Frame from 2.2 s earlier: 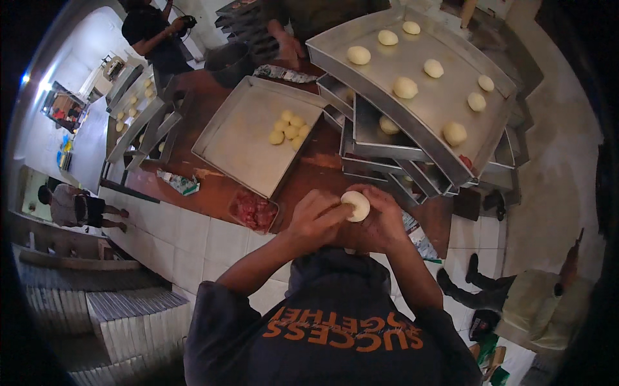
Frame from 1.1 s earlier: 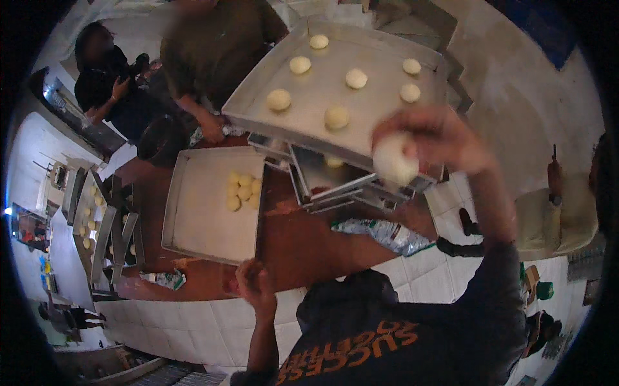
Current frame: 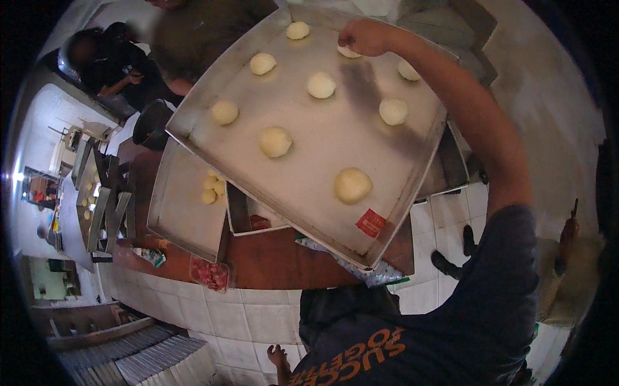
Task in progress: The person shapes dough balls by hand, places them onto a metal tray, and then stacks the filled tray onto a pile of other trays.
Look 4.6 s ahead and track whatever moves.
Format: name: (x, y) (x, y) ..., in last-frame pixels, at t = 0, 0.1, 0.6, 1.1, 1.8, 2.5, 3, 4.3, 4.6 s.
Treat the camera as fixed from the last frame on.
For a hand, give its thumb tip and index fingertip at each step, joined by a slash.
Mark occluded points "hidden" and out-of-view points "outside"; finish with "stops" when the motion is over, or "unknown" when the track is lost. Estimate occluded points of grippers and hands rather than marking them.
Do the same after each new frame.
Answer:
pale dough ball: (350, 48) (351, 46) (320, 60) (320, 60) hidden hidden hidden hidden hidden
square metal baking tray: hidden hidden hidden hidden (141, 383) outside outside (299, 76) (296, 75)
left hand: (277, 346)/(272, 345) (278, 343)/(273, 342) (275, 338)/(270, 336) (268, 376)/(268, 375) (285, 384)/(289, 385) outside outside (197, 301)/(197, 294) (196, 225)/(191, 215)
right hand: (354, 47)/(342, 43) (353, 37)/(344, 32) (347, 16)/outside (220, 344)/(216, 336) (187, 345)/(185, 342) (110, 378)/(114, 378) (129, 384)/(117, 372) (281, 143)/(346, 144) (236, 252)/(254, 243)

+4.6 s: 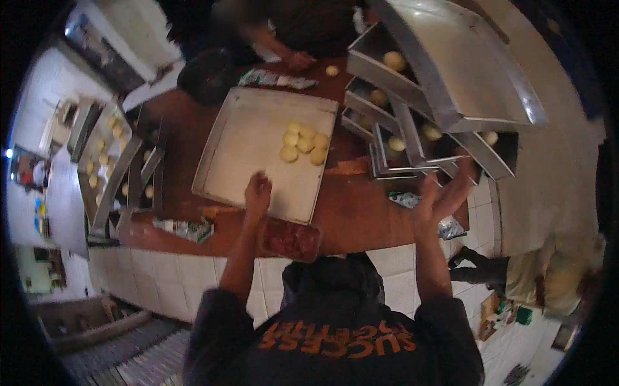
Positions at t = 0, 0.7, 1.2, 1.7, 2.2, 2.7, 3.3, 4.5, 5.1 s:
pale dough ball: (289, 153) (241, 218) (245, 249) (248, 243) (249, 234) (263, 234) (268, 262) (258, 261) (260, 247)
left hand: (272, 184)/(263, 173) (239, 214)/(243, 205) (243, 250)/(244, 245) (246, 243)/(248, 236) (250, 235)/(250, 226) (263, 236)/(261, 224) (270, 266)/(259, 255) (251, 263)/(257, 250) (253, 247)/(255, 235)
right hand: (424, 177)/(455, 162) (305, 241)/(296, 229) (294, 237)/(289, 228) (290, 237)/(288, 231) (294, 230)/(295, 228) (310, 238)/(304, 236) (302, 245)/(293, 234) (311, 229)/(308, 221) (294, 233)/(290, 228)

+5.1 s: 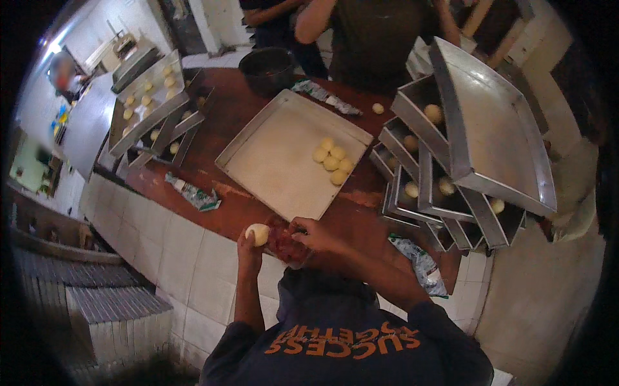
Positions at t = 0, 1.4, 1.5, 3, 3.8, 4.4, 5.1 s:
pale dough ball: (257, 234) (358, 250) (357, 248) (380, 243) (344, 233) (331, 232) (360, 233)
left hand: (251, 231)/(257, 223) (358, 258)/(354, 253) (358, 252)/(353, 249) (368, 240)/(375, 236) (350, 229)/(348, 218) (339, 233)/(343, 231) (365, 233)/(370, 228)
right hand: (292, 236)/(290, 230) (400, 261)/(410, 245) (399, 260)/(410, 244) (394, 236)/(389, 230) (349, 239)/(354, 228) (340, 246)/(341, 233) (368, 249)/(373, 242)

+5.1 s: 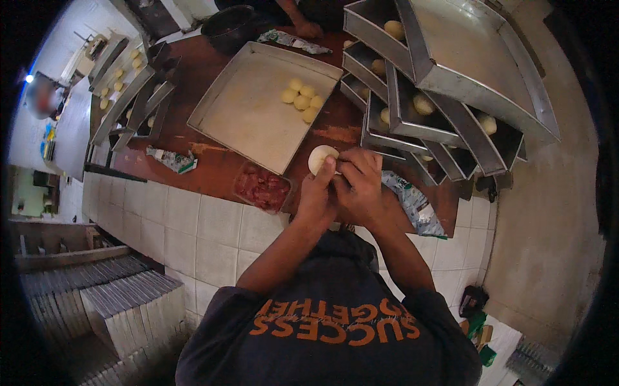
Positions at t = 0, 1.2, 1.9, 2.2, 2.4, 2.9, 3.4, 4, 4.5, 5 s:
pale dough ball: (323, 160) (326, 154) (331, 146) (357, 150) (374, 159) (409, 167) (433, 204) (419, 196) (523, 43) (453, 55)
left hand: (328, 159)/(337, 155) (334, 153)/(340, 150) (339, 152)/(343, 145) (363, 155)/(366, 149) (385, 168)/(384, 156) (415, 181)/(411, 168) (419, 217)/(439, 204) (415, 206)/(420, 194) (285, 169)/(275, 159) (275, 142)/(272, 132)
right hand: (334, 178)/(337, 168) (340, 163)/(343, 154) (345, 159)/(346, 148) (370, 165)/(374, 154) (386, 170)/(390, 160) (419, 185)/(425, 180) (445, 188)/(432, 181) (434, 188)/(408, 177) (525, 66)/(518, 31) (476, 68)/(469, 48)

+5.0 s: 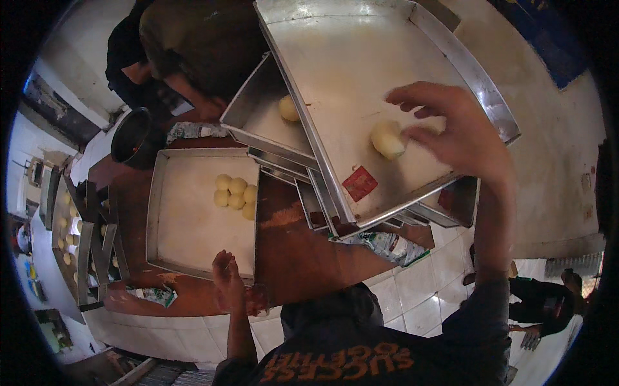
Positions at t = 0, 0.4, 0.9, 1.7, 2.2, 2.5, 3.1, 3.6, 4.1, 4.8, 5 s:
pale dough ball: (250, 210) (250, 210) (250, 210) (317, 267) (326, 258) (324, 257) (328, 262) (339, 277) (325, 284) (277, 284) (276, 287)
silver and green piping bag: (389, 245) (389, 245) (389, 245) (376, 232) (371, 243) (370, 242) (388, 241) stops
left hand: (231, 262)/(224, 253) (227, 258)/(221, 250) (255, 205)/(232, 196) (318, 269)/(313, 265) (318, 253)/(321, 249) (315, 252)/(319, 246) (324, 263)/(323, 251) (325, 265)/(322, 254) (321, 266)/(320, 257) (280, 268)/(285, 259) (284, 271)/(289, 261)
right hand: (408, 139)/(393, 109) (385, 140)/(359, 113) (407, 266)/(401, 251) (348, 237)/(348, 222) (358, 242)/(351, 229) (358, 241)/(346, 228) (336, 250)/(330, 240) (343, 274)/(339, 262) (336, 273)/(333, 271) (295, 275)/(293, 268) (291, 276)/(290, 268)

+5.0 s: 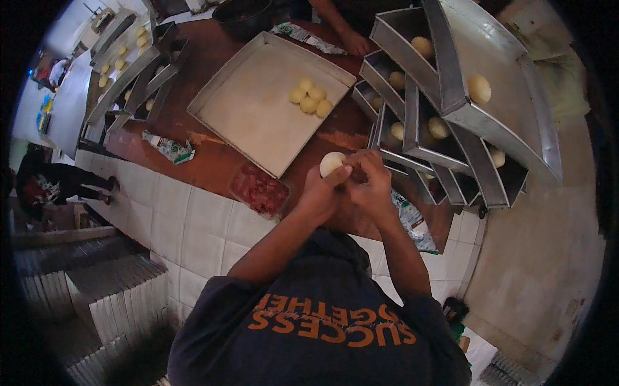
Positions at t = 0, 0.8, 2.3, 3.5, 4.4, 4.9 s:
pale dough ball: (333, 165) (345, 173) (410, 213) (514, 124) stops
pale dough ball: (298, 96) (298, 96) (298, 96) (298, 96) (283, 102) (289, 102)
left hand: (341, 162)/(347, 161) (358, 176)/(361, 171) (403, 215)/(419, 204) (302, 165)/(297, 156) (272, 105)/(277, 98) (283, 104)/(282, 97)
right hand: (342, 174)/(350, 162) (361, 184)/(367, 175) (435, 205)/(409, 193) (529, 132)/(525, 121) (371, 219)/(371, 213) (377, 222)/(378, 215)

